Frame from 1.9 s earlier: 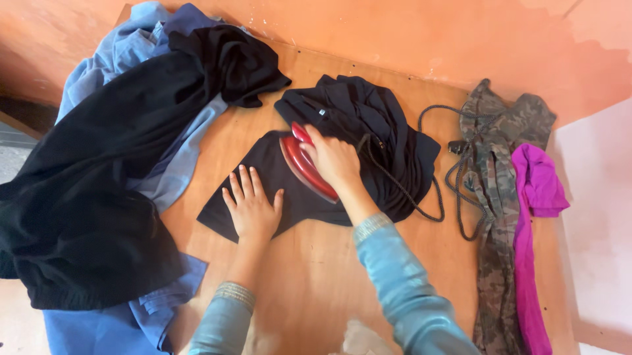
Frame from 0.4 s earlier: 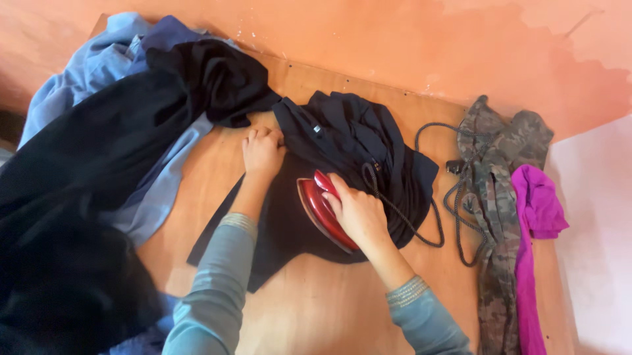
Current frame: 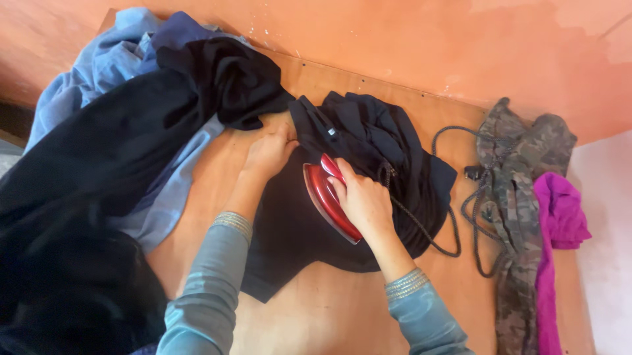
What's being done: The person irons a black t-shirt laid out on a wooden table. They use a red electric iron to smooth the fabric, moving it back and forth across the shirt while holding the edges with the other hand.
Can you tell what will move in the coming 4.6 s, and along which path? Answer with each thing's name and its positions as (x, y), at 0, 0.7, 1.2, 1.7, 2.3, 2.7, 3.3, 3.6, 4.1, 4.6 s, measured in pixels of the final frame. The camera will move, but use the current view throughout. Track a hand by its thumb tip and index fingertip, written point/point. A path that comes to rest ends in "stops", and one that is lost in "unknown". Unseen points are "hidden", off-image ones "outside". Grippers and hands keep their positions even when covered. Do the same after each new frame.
red electric iron: (332, 199) (324, 196) (353, 201) (354, 210) (351, 241) (345, 243) (279, 193) (310, 213) (307, 189) (305, 181)
black t-shirt with chest print: (341, 192) (340, 191) (348, 190) (348, 193) (349, 199) (349, 213) (346, 213) (343, 214) (343, 214) (339, 208)
left hand: (295, 144)/(287, 137) (290, 147)/(276, 130) (305, 180)/(311, 157) (308, 192)/(301, 163) (301, 215)/(299, 186) (306, 252)/(304, 252) (312, 258)/(305, 258) (312, 259)/(306, 256) (315, 269)/(307, 264) (282, 211)/(273, 184)
right hand: (331, 179)/(338, 159) (323, 181)/(328, 162) (354, 181)/(364, 164) (354, 187)/(365, 170) (348, 227)/(353, 206) (348, 227)/(352, 201) (267, 170)/(276, 147) (305, 193)/(315, 169) (307, 166)/(315, 141) (306, 157)/(320, 131)

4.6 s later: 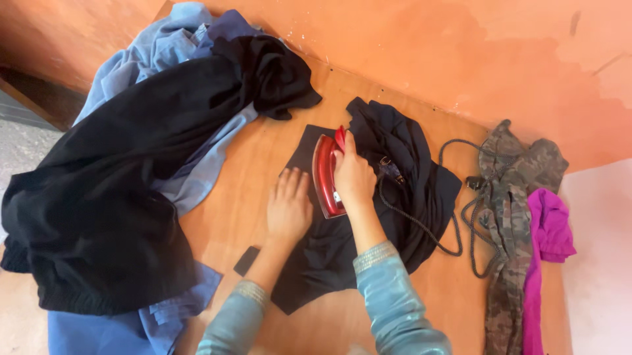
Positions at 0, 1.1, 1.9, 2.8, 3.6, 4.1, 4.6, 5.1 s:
red electric iron: (332, 175) (383, 232) (400, 248) (389, 230) (380, 242) (373, 247) (377, 245) (361, 181)
black t-shirt with chest print: (360, 202) (357, 206) (365, 212) (367, 216) (346, 214) (341, 218) (354, 209) (341, 211)
left hand: (307, 199)/(302, 173) (278, 172)/(272, 170) (351, 212)/(341, 179) (346, 226)/(319, 197) (319, 154)/(301, 128) (371, 173)/(376, 158) (361, 154)/(367, 136) (318, 181)/(294, 153)
right hand: (335, 153)/(350, 131) (391, 211)/(401, 189) (411, 228)/(426, 209) (396, 210)/(405, 189) (388, 224)/(400, 204) (379, 234)/(391, 211) (384, 232)/(396, 212) (367, 157)/(379, 138)

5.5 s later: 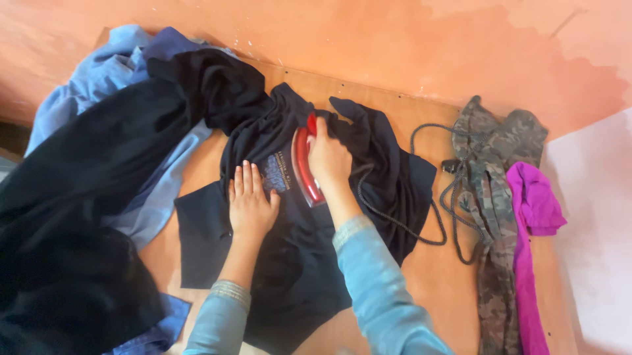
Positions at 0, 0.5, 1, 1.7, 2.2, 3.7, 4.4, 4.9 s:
red electric iron: (309, 163) (349, 212) (354, 212) (332, 225) (336, 210) (339, 200) (332, 186) (327, 194)
left hand: (273, 190)/(249, 164) (271, 191)/(245, 163) (267, 187)/(238, 160) (263, 189)/(237, 162) (264, 192)/(239, 166) (305, 189)/(290, 163) stops
right hand: (310, 137)/(320, 119) (353, 189)/(364, 167) (359, 191)/(367, 171) (332, 207)/(339, 182) (338, 189)/(347, 166) (342, 195)/(341, 167) (338, 169)/(344, 150) (337, 178)/(341, 162)

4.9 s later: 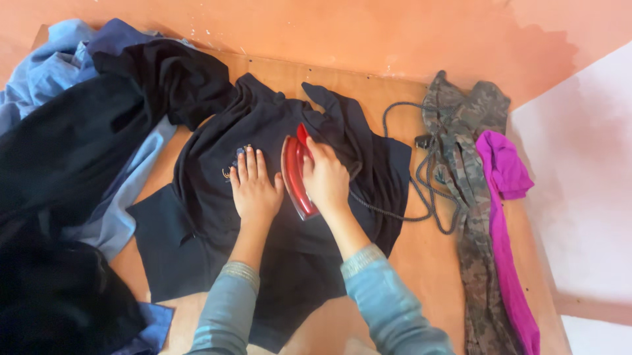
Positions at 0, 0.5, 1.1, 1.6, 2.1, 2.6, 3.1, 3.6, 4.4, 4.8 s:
red electric iron: (299, 175) (303, 180) (301, 147) (320, 222) (307, 153) (323, 209) (317, 167) (314, 203) (303, 166) (316, 197)
left hand: (279, 175)/(256, 150) (274, 174)/(256, 149) (276, 175)/(259, 149) (273, 182)/(255, 156) stops
right hand: (306, 157)/(308, 140) (310, 165)/(312, 144) (306, 131)/(313, 108) (326, 216)/(338, 188) (312, 142)/(322, 114) (331, 200)/(342, 170) (324, 155)/(334, 130) (325, 196)/(331, 167) (311, 156)/(320, 129) (320, 184)/(331, 163)

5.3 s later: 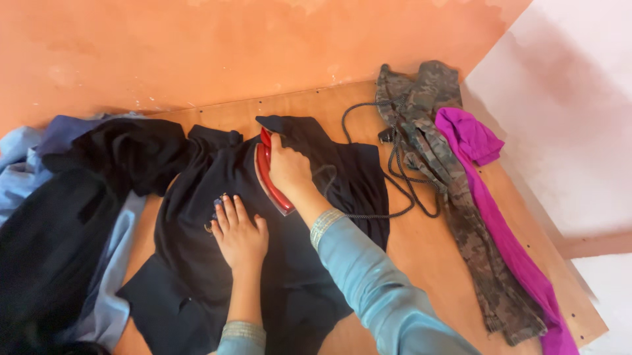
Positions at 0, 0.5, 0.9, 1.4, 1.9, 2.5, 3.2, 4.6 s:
red electric iron: (272, 175) (306, 234) (295, 200) (280, 175) (303, 229) (275, 165) (304, 231) (312, 239)
right hand: (275, 160)/(276, 136) (311, 221)/(310, 193) (295, 185)/(295, 159) (282, 159)/(282, 133) (307, 213)/(307, 186) (276, 150)/(277, 126) (310, 216)/(309, 189) (314, 224)/(315, 197)

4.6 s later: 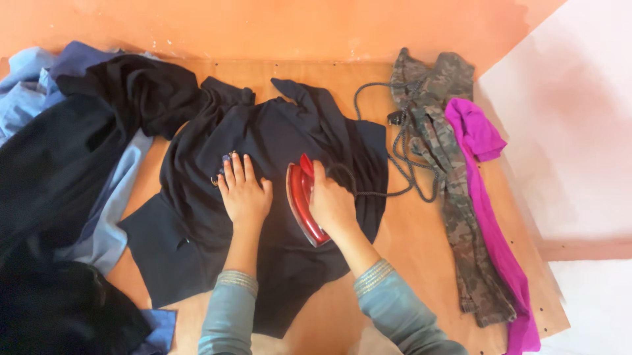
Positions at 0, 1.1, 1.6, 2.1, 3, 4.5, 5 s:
red electric iron: (307, 201) (302, 182) (294, 187) (281, 136) (287, 188) (272, 153) (279, 198)
left hand: (263, 179)/(243, 155) (264, 177)/(245, 153) (267, 175)/(244, 155) (269, 175)/(244, 154) (259, 177)/(242, 157) (245, 179)/(219, 162) (220, 185)/(199, 164)
right hand: (312, 188)/(317, 162) (309, 166)/(314, 143) (300, 171)/(305, 147) (285, 121)/(291, 98) (295, 175)/(291, 146) (278, 134)/(278, 109) (286, 185)/(276, 155)

